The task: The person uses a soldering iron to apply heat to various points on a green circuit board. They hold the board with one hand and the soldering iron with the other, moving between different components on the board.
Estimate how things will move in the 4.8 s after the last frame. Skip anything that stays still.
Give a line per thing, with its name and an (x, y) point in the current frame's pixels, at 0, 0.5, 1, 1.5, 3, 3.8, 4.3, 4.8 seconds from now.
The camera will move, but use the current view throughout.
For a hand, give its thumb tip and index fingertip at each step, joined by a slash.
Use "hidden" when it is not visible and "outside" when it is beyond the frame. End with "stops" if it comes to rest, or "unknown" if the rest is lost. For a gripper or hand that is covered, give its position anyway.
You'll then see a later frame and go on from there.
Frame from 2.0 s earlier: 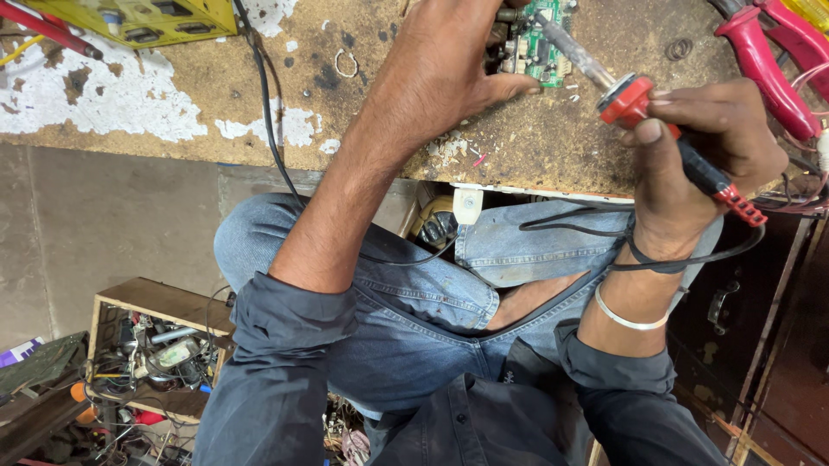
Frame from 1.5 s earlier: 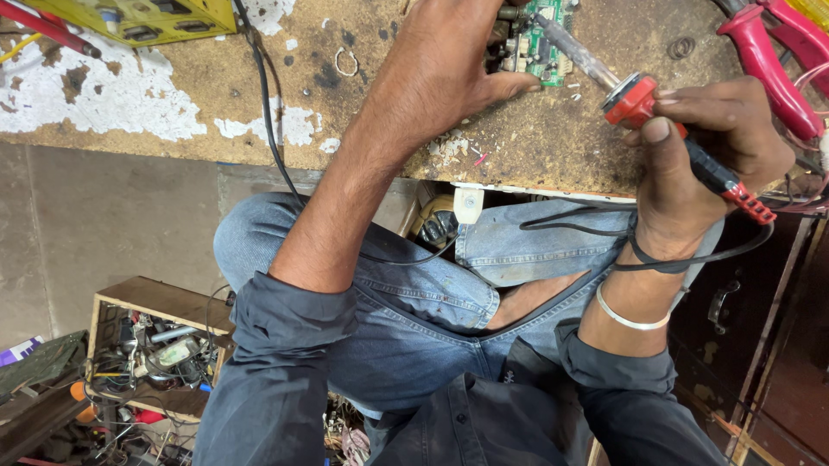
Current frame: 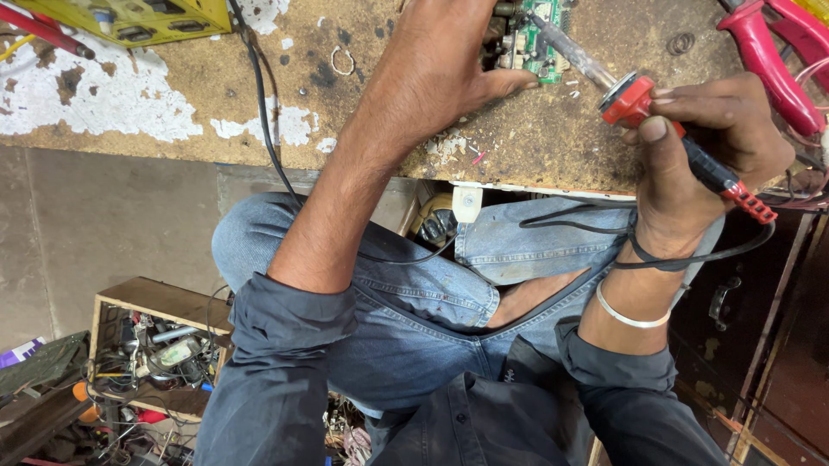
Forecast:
red and black soldering iron: (633, 105) (630, 104) (634, 104) (637, 103) (659, 101) (666, 98) (672, 90) (684, 91)
green circuit board: (535, 39) (536, 37) (536, 37) (537, 38) hidden (547, 37) (546, 31) (535, 6)
right hand: (649, 129)/(665, 106) (644, 124)/(664, 101) (650, 126)/(666, 104) (655, 125)/(671, 103) (681, 121)/(688, 105) (690, 118)/(696, 103) (697, 110)/(699, 101) (714, 106)/(709, 105)

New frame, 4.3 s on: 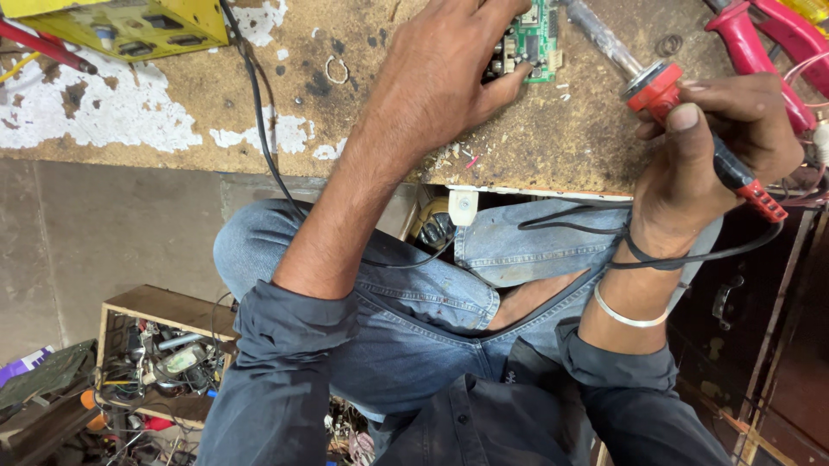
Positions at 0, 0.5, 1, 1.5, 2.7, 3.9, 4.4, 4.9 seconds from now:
red and black soldering iron: (658, 93) (669, 95) (684, 93) (636, 106) (630, 98) stops
green circuit board: (534, 39) (523, 15) (526, 14) (523, 28) (540, 28) stops
left hand: (523, 71)/(519, 1) (487, 27)/outside (473, 23)/outside (486, 30)/outside (514, 41)/outside (518, 45)/outside (517, 44)/outside (518, 44)/outside
right hand: (681, 112)/(685, 104) (698, 109)/(695, 108) (712, 108)/(708, 106) (660, 125)/(669, 107) (650, 114)/(665, 99) (640, 112)/(663, 96) (644, 117)/(663, 100) (645, 117)/(662, 99)

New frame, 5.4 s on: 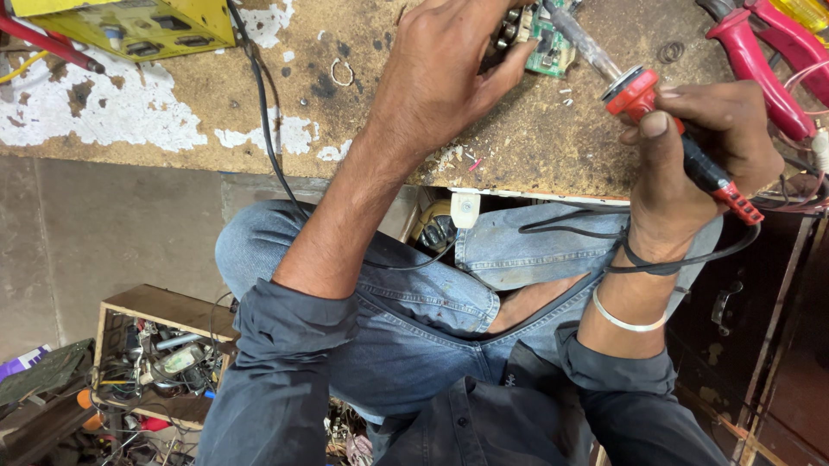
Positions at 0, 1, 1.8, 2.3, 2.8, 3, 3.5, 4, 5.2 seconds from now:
red and black soldering iron: (637, 98) (631, 101) (629, 103) (633, 101) (635, 98) (641, 97) (647, 95) (651, 93) (685, 95)
left hand: (526, 49)/outside (526, 55)/(525, 1) (526, 54)/(522, 11) (531, 48)/(513, 20) (527, 49)/(512, 17) (527, 56)/(520, 7) (521, 69)/(529, 1) (523, 70)/(529, 10) (525, 68)/(532, 13)
right hand: (648, 120)/(666, 106) (643, 124)/(662, 109) (646, 125)/(664, 107) (648, 125)/(667, 107) (646, 123)/(667, 103) (653, 121)/(670, 104) (667, 119)/(677, 108) (673, 115)/(677, 108) (722, 114)/(712, 105)

